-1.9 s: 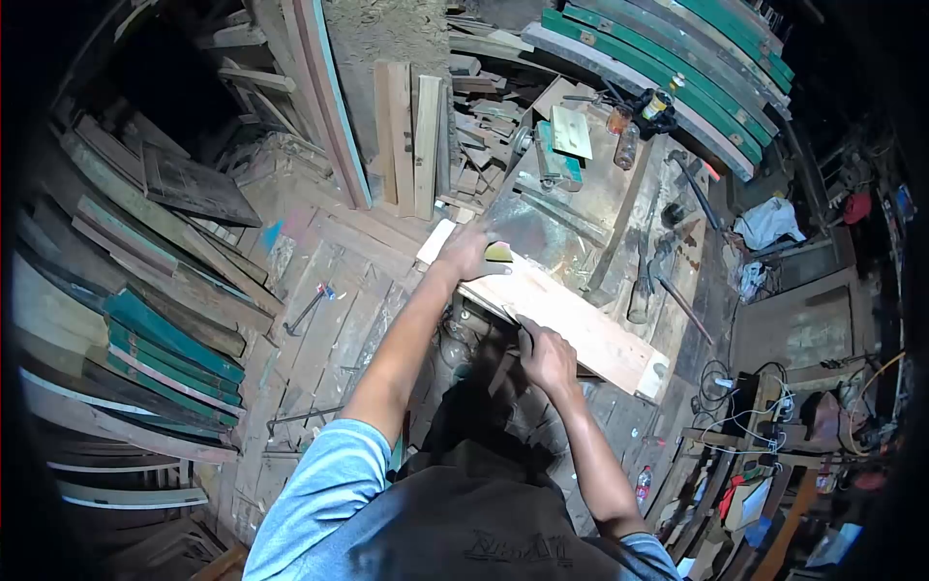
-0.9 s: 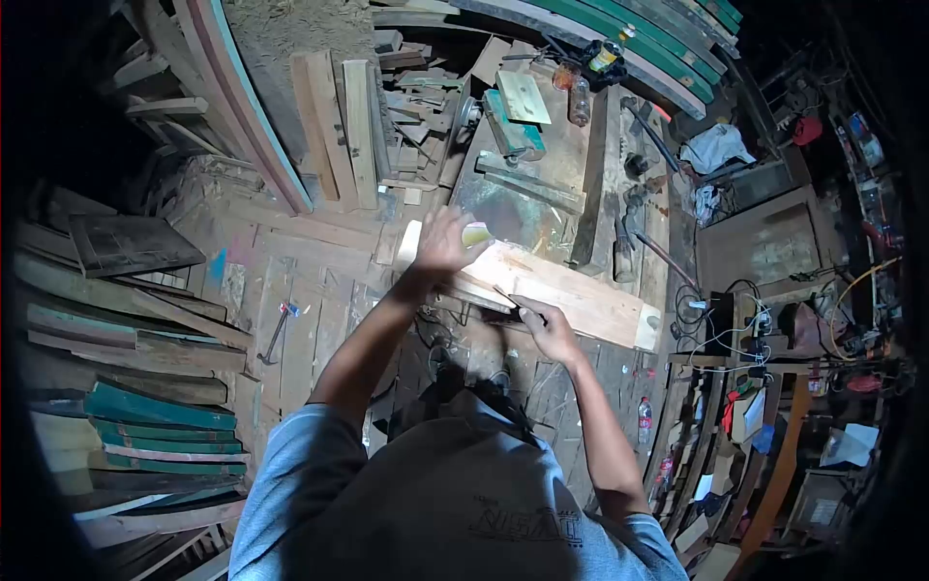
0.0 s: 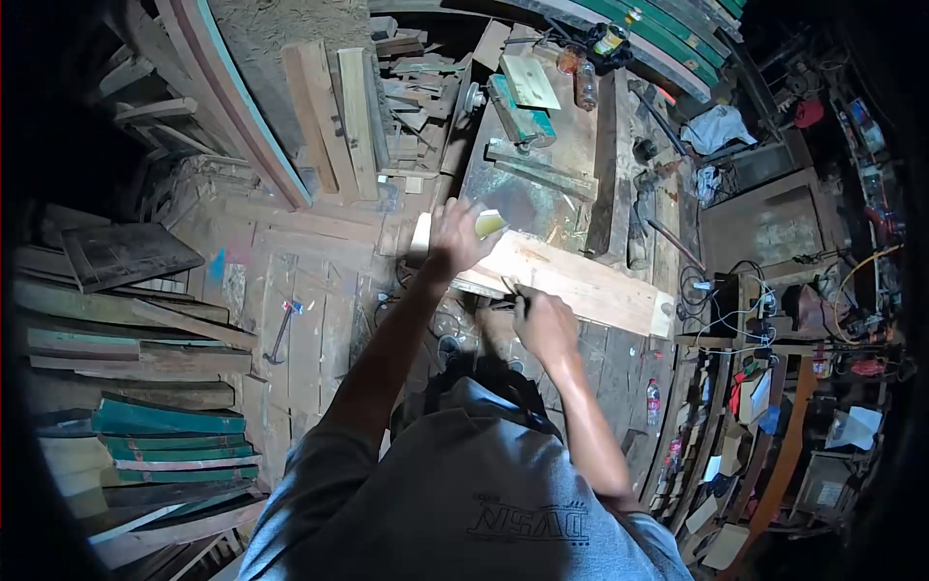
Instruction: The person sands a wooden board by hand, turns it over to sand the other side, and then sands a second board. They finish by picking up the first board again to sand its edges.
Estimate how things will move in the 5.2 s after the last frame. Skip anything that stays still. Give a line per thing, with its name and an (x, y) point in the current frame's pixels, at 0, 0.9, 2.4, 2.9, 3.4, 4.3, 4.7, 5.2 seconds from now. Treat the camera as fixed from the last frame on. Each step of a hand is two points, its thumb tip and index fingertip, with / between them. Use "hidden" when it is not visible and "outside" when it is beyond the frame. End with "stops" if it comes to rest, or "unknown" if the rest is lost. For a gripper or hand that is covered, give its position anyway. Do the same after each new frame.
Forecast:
folded piece of yellow sandpaper: (489, 224) (492, 227) (491, 226) (493, 225) (465, 232) stops
wooden-handled carving knife: (517, 295) (551, 281) (532, 296) (517, 301) (527, 300) (542, 287) (522, 289) (532, 296)
left hand: (500, 230)/(486, 206) (503, 237)/(491, 216) (499, 236)/(489, 212) (499, 240)/(493, 215) (470, 232)/(477, 221) (473, 245)/(470, 226) (473, 243)/(475, 227) (476, 239)/(476, 225)
right hand: (521, 304)/(522, 296) (570, 279)/(556, 289) (545, 300)/(548, 299) (515, 298)/(535, 306) (534, 305)/(538, 303) (543, 282)/(537, 282) (527, 291)/(529, 282) (535, 294)/(531, 285)

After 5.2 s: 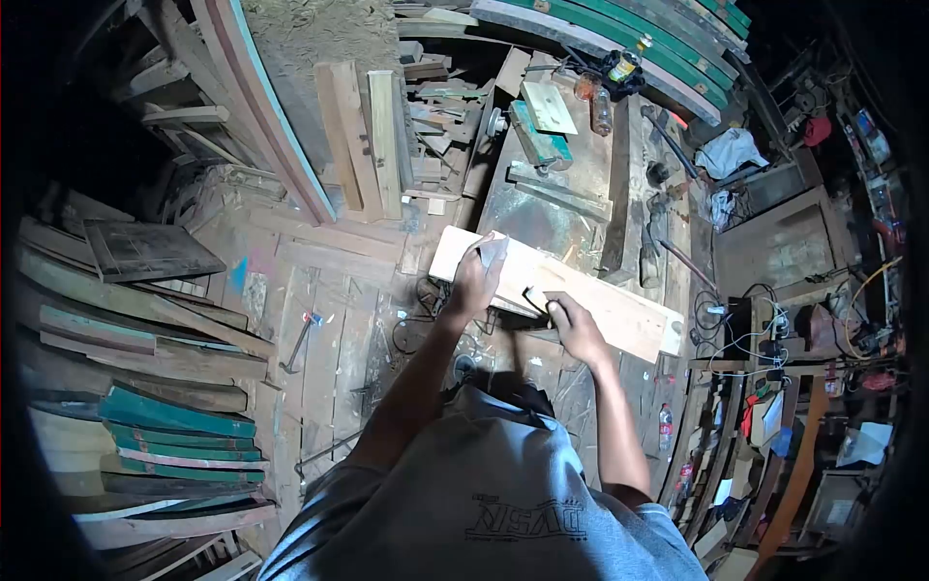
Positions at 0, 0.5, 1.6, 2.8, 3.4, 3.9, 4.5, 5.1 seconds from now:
wooden-handled carving knife: (549, 308) (537, 311) (538, 314) (548, 308) (537, 318) (541, 312) (532, 304) (522, 294)
right hand: (552, 306)/(548, 298) (546, 314)/(533, 297) (536, 322)/(536, 304) (546, 307)/(544, 298) (540, 321)/(539, 311) (545, 312)/(543, 300) (534, 305)/(531, 292) (523, 293)/(519, 282)

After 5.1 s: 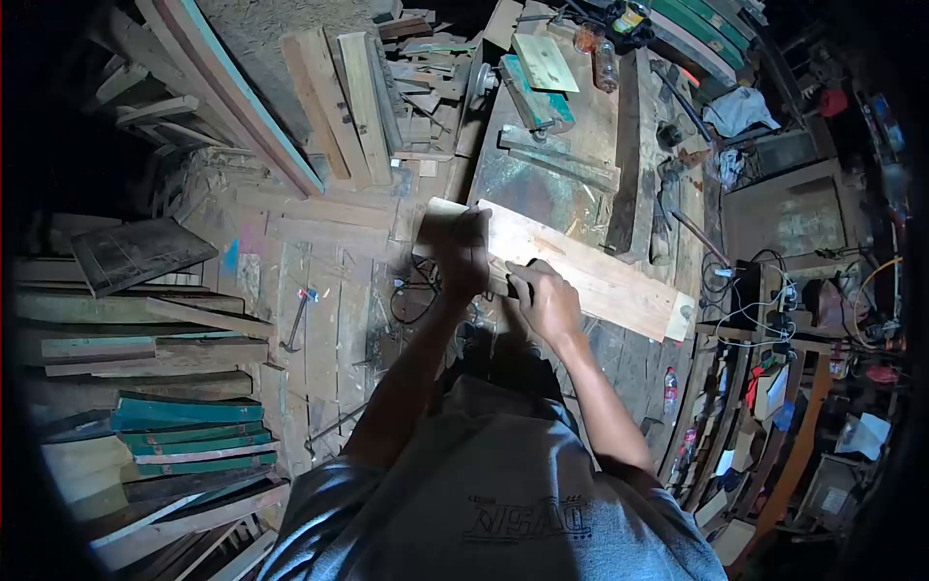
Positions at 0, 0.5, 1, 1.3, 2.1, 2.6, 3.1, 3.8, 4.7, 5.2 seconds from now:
folded piece of yellow sandpaper: (475, 224) (473, 224) (472, 222) (469, 222) (472, 227) (472, 225) (476, 225) (481, 224) (494, 228) (556, 271)
wooden-handled carving knife: (518, 283) (528, 293) (514, 284) (519, 283) (540, 300) (536, 292) (531, 288) (529, 283) (615, 311) (619, 289)
left hand: (477, 227)/(487, 212) (476, 234)/(480, 211) (480, 227)/(485, 206) (479, 233)/(478, 212) (483, 232)/(484, 212) (483, 237)/(484, 216) (486, 234)/(490, 214) (486, 229)/(494, 217) (503, 240)/(505, 221) (570, 308)/(567, 269)
right hand: (519, 283)/(514, 269) (528, 295)/(525, 280) (518, 279)/(516, 267) (522, 282)/(524, 273) (541, 300)/(540, 288) (532, 291)/(530, 282) (535, 287)/(536, 277) (527, 279)/(530, 273) (614, 311)/(616, 299) (620, 294)/(624, 280)

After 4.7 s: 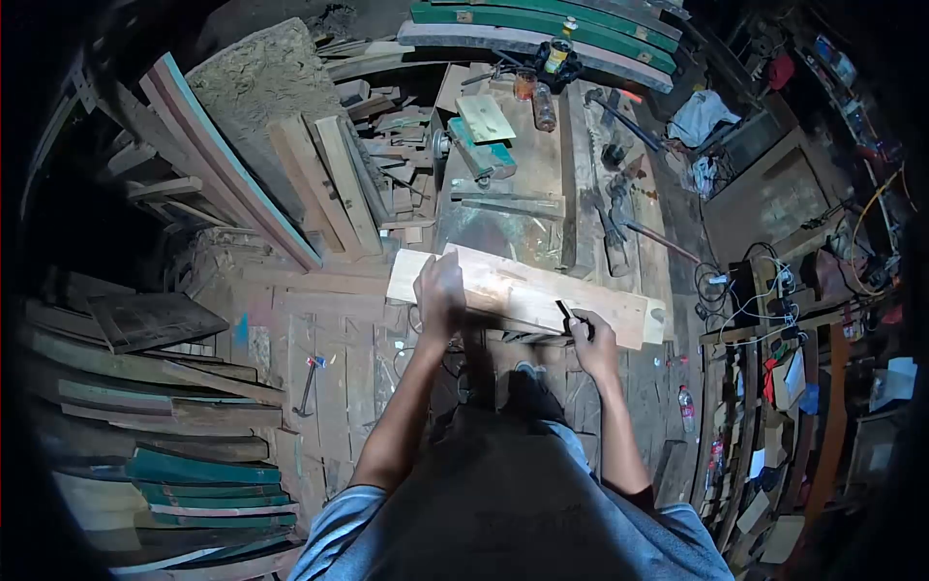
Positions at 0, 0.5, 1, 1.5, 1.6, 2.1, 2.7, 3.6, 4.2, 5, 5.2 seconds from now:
pale wooden board with a groove: (543, 298) (536, 297) (539, 297) (535, 300) (541, 298) (532, 296) (525, 293) (506, 277) (533, 288) (541, 295) (540, 291)
folded piece of yellow sandpaper: (449, 266) (515, 297) (501, 328) (557, 303) (564, 305) (558, 303) (553, 301) (545, 300) (471, 277) (487, 290) (512, 287)
wooden-handled carving knife: (575, 322) (569, 300) (534, 292) (487, 307) (491, 307) (476, 300) (467, 293) (554, 289) (625, 289) (603, 263) (603, 263)
left hand: (457, 274)/(459, 259) (535, 329)/(526, 294) (509, 335)/(492, 314) (505, 302)/(504, 307) (510, 299)/(507, 302) (521, 314)/(504, 305) (541, 321)/(529, 301) (553, 318)/(548, 280) (475, 268)/(468, 244) (490, 284)/(484, 272) (516, 291)/(518, 275)
right hand: (573, 321)/(574, 312) (572, 303)/(576, 291) (542, 302)/(537, 285) (495, 323)/(496, 308) (501, 323)/(503, 308) (490, 323)/(495, 305) (472, 308)/(464, 290) (548, 297)/(558, 281) (622, 315)/(638, 298) (619, 343)/(628, 335) (609, 338)/(598, 347)

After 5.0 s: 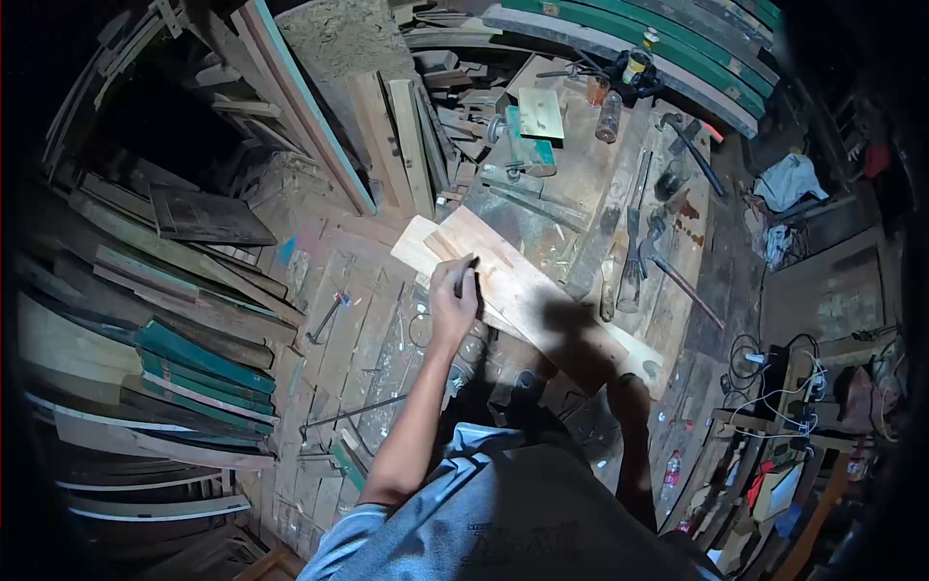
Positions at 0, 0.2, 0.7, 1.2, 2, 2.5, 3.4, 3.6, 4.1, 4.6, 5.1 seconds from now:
pale wooden board with a groove: (528, 301) (531, 297) (590, 236) (535, 154) (568, 160) (572, 159) (578, 158) (613, 147) (809, 358) (734, 525) (583, 346)
folded piece of yellow sandpaper: (466, 276) (497, 283) (465, 227) (453, 248) (450, 260) (454, 273) (460, 279) (466, 293) (535, 326) (515, 270) (414, 223)
left hand: (470, 272)/(470, 258) (500, 288)/(508, 273) (474, 224)/(481, 225) (458, 249)/(466, 250) (453, 259)/(459, 262) (456, 276)/(462, 276) (463, 283)/(467, 280) (473, 297)/(477, 287) (534, 348)/(553, 334) (516, 284)/(531, 272) (414, 232)/(421, 216)
right hand: (599, 380)/(616, 376) (590, 371)/(578, 377) (692, 254)/(692, 254) (550, 30)/(580, 27) (598, 69)/(613, 59) (611, 71)/(620, 64) (629, 72)/(641, 68) (711, 61)/(719, 58) unknown

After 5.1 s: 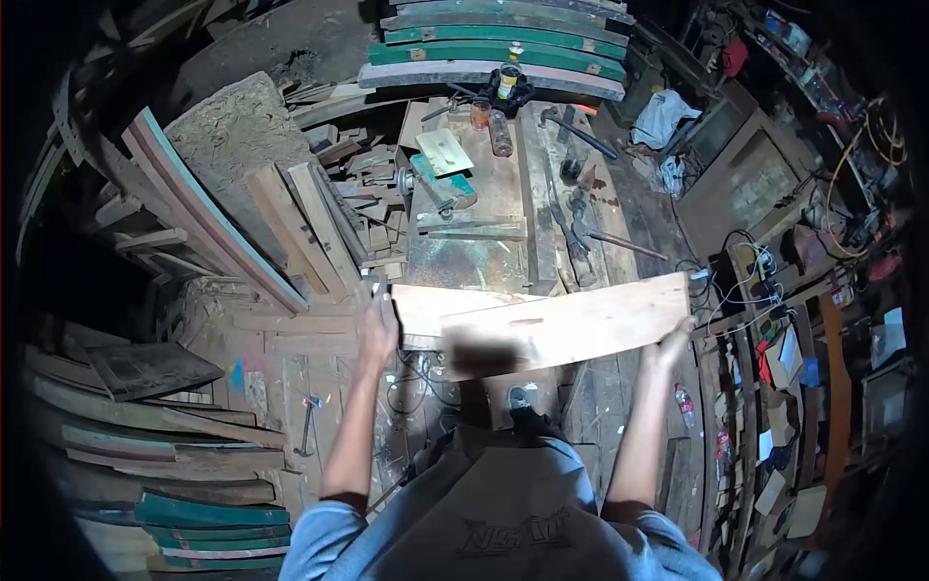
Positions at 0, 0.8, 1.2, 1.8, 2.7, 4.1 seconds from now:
pale wooden board with a groove: (569, 328) (491, 320) (487, 318) (497, 319) (502, 315) (494, 313)
folded piece of yellow sandpaper: (380, 289) (396, 321) (486, 337) (431, 312) (504, 340) (454, 323)
left hand: (386, 297)/(383, 280) (405, 335)/(405, 308) (478, 362)/(491, 342) (433, 327)/(421, 305) (500, 360)/(485, 327) (426, 338)/(432, 281)
right hand: (694, 317)/(675, 300) (583, 331)/(590, 330) (526, 314)/(527, 303) (512, 322)/(513, 304) (513, 354)/(502, 329) (459, 350)/(457, 325)

